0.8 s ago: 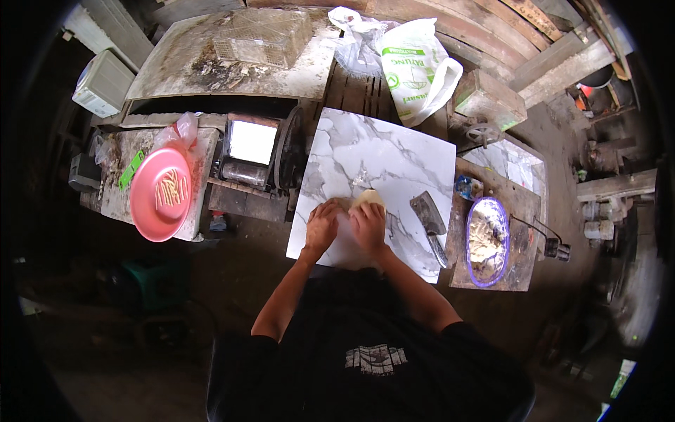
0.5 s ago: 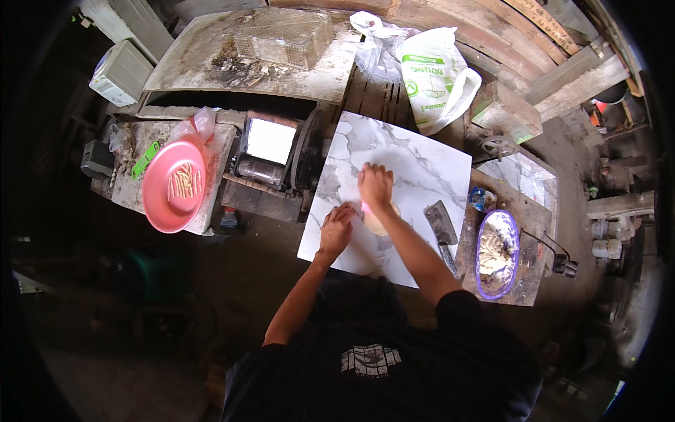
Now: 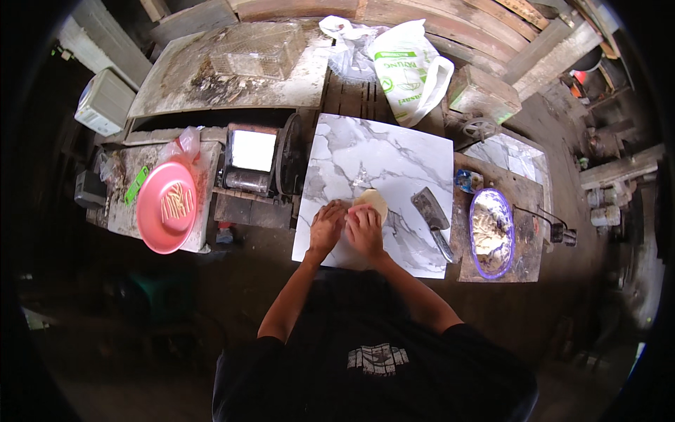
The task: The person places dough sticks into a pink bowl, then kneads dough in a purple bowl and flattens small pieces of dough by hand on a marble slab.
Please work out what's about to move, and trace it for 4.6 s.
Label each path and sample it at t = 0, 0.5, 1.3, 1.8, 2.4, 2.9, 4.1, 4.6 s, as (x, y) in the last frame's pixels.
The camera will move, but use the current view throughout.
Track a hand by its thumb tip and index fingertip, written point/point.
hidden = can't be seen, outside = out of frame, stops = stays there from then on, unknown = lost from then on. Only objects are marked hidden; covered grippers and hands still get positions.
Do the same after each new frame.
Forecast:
small pink plastic cup: (356, 215) (350, 193) (359, 232) hidden hidden (391, 192) (407, 193) (407, 193)
left hand: (338, 223)/(342, 213) (339, 229)/(343, 218) (339, 220)/(342, 210) (338, 227)/(341, 217) (338, 232)/(336, 221) (331, 216)/(325, 200) (337, 210)/(332, 202) (347, 219)/(346, 204)
right hand: (347, 228)/(349, 219) (346, 193)/(352, 195) (354, 235)/(352, 226) (343, 210)/(346, 212) (335, 206)/(341, 209) (378, 181)/(381, 184) (349, 211)/(346, 192) (361, 210)/(359, 204)

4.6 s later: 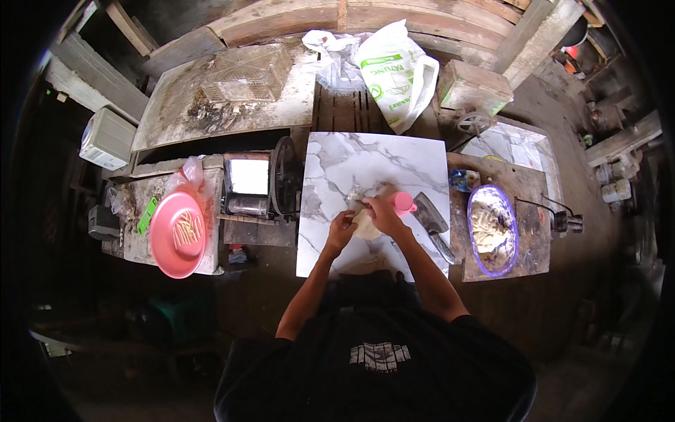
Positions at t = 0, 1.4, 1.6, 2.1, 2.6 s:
flat round piece of dough: (366, 223) (380, 220) (385, 221) (395, 214) (398, 202)
left hand: (357, 227)/(355, 213) (358, 214)/(360, 205) (356, 213)/(360, 207) (353, 204)/(358, 201) (350, 196)/(355, 193)
right hand: (369, 217)/(367, 212) (377, 206)/(381, 213) (382, 205)/(383, 207) (391, 197)/(389, 195) (398, 190)/(396, 189)

